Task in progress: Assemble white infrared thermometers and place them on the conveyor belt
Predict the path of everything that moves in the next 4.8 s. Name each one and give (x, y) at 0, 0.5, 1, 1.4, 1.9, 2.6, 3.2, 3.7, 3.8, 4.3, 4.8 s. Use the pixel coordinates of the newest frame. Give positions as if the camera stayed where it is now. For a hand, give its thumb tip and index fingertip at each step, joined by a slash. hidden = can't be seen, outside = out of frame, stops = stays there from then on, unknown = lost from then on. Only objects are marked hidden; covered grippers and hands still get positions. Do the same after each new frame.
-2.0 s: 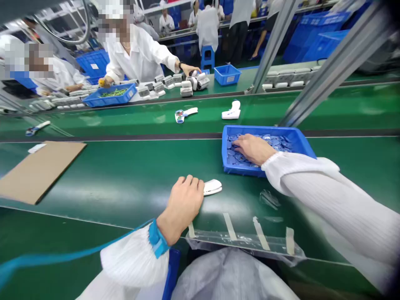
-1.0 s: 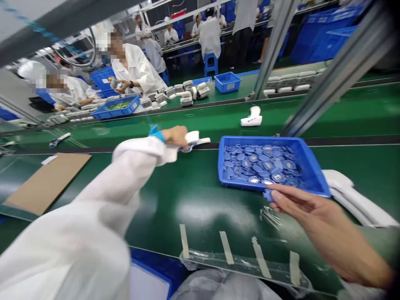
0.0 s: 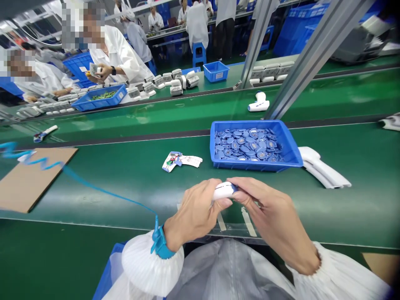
white infrared thermometer: (222, 191) (228, 197) (228, 211) (224, 213) (206, 204) (160, 160) (225, 97) stops
white infrared thermometer body: (181, 161) (181, 161) (181, 161) (181, 161) (181, 161) (181, 161) (189, 177) (220, 198) (206, 183) (218, 194) (218, 194)
white thermometer cover shell: (322, 167) (322, 167) (322, 167) (322, 167) (322, 167) (322, 167) (322, 167) (322, 167) (322, 167) (314, 165) hidden
left hand: (229, 199)/(226, 191) (227, 195)/(224, 194) (220, 186)/(215, 203) (215, 180)/(209, 201) (195, 168)/(202, 186) (161, 149)/(156, 155) (192, 178)/(190, 173) (219, 200)/(221, 196) (206, 189)/(208, 185) (218, 193)/(216, 188) (221, 185)/(224, 188)
right hand: (236, 191)/(227, 185) (242, 197)/(237, 189) (233, 217)/(244, 219) (219, 214)/(234, 223) (209, 210)/(210, 212) (214, 192)/(212, 179) (197, 182)/(197, 174) (235, 200)/(235, 205) (253, 196)/(255, 201) (310, 172)/(323, 166) unknown

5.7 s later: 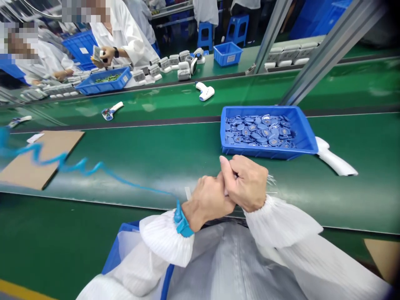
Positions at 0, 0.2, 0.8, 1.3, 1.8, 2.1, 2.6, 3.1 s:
white infrared thermometer body: (225, 185) (230, 183) (228, 181) (201, 165) (188, 164) (197, 166) (223, 152) (231, 160)
small blue battery cap: hidden hidden hidden hidden hidden (229, 132) (239, 149) (248, 155)
left hand: (231, 190)/(230, 178) (234, 188)/(234, 180) (235, 188)/(228, 182) (196, 179)/(198, 164) (191, 146)/(191, 156) (202, 151)/(200, 157) (231, 160)/(231, 154) (235, 165)/(231, 164)
right hand: (223, 154)/(232, 178) (231, 152)/(240, 178) (231, 153)/(230, 171) (238, 129)/(233, 128) (224, 133)/(227, 132) (228, 132)/(229, 130) (241, 147)/(230, 146) (244, 158)/(235, 155)

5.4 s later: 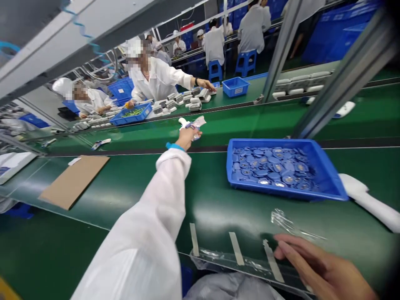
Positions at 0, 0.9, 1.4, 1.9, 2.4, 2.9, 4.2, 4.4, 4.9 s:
white infrared thermometer body: (196, 127) (238, 217) (248, 232) (245, 231) (251, 236) (239, 246) (188, 255) (194, 245) (201, 233)
white thermometer cover shell: (367, 200) (367, 200) (372, 199) (312, 236) (255, 237) (244, 244) hidden hidden hidden
left hand: (200, 122)/(199, 123) (221, 211)/(230, 211) (242, 216)/(240, 209) (244, 206)/(254, 215) (260, 243)/(245, 207) (241, 244)/(237, 214) (234, 236)/(231, 225) (237, 233)/(231, 220) (223, 229)/(216, 221)

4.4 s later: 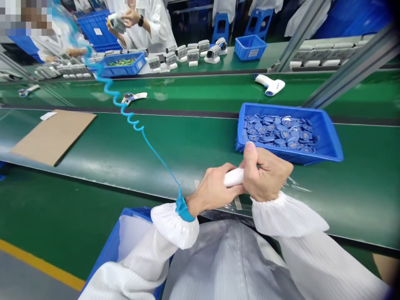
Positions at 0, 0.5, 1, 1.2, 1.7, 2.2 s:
white infrared thermometer body: (234, 178) (232, 174) (223, 156) (228, 154) (242, 162) (252, 167)
small blue battery cap: hidden hidden hidden (262, 132) (258, 150) hidden
left hand: (244, 184)/(238, 175) (231, 181)/(223, 175) (221, 163)/(217, 162) (235, 157)/(225, 161) (251, 163)/(246, 161) (251, 172)/(249, 167)
right hand: (248, 144)/(242, 168) (250, 140)/(247, 154) (253, 118)/(259, 122) (260, 130)/(252, 130) (259, 152)/(254, 147) (260, 167)/(254, 161)

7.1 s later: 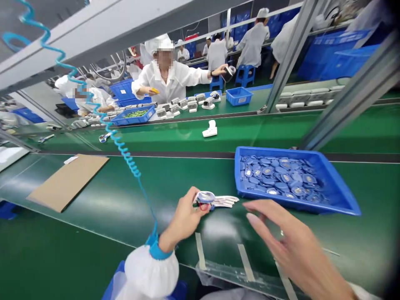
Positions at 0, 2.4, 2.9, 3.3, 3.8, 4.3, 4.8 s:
white infrared thermometer body: (214, 201) (266, 239) (255, 241) (255, 244) (245, 248) (243, 237) (216, 197)
left hand: (211, 205)/(205, 203) (261, 228)/(261, 229) (261, 245)/(254, 235) (265, 260)/(254, 239) (257, 257)/(258, 248) (243, 248)/(231, 240) (212, 208)/(211, 200)

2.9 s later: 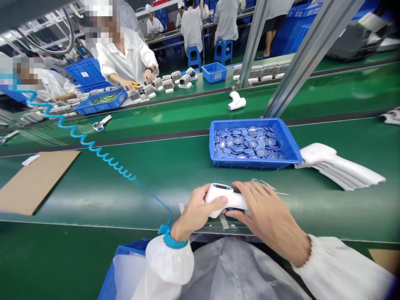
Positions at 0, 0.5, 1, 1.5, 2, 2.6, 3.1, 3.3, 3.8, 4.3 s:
white infrared thermometer body: (225, 198) (224, 200) (217, 204) (216, 197) (194, 170) (205, 184) (214, 181) (221, 180) (221, 199) (197, 197)
small blue battery cap: hidden hidden hidden hidden hidden (238, 137) (224, 167) hidden hidden hidden
left hand: (229, 199)/(226, 194) (232, 209)/(225, 197) (227, 210)/(228, 203) (216, 206)/(207, 202) (190, 180)/(189, 174) (210, 172)/(210, 177) (221, 177)/(222, 174) (225, 186)/(222, 183) (210, 176)/(205, 195) (183, 166)/(189, 183)
right hand: (228, 206)/(232, 189) (224, 199)/(222, 191) (212, 173)/(226, 198) (221, 163)/(223, 177) (224, 143)/(222, 147) (237, 137)/(230, 134) (225, 169)/(221, 164) (228, 178)/(220, 177) (219, 202)/(220, 200) (200, 205)/(201, 206)

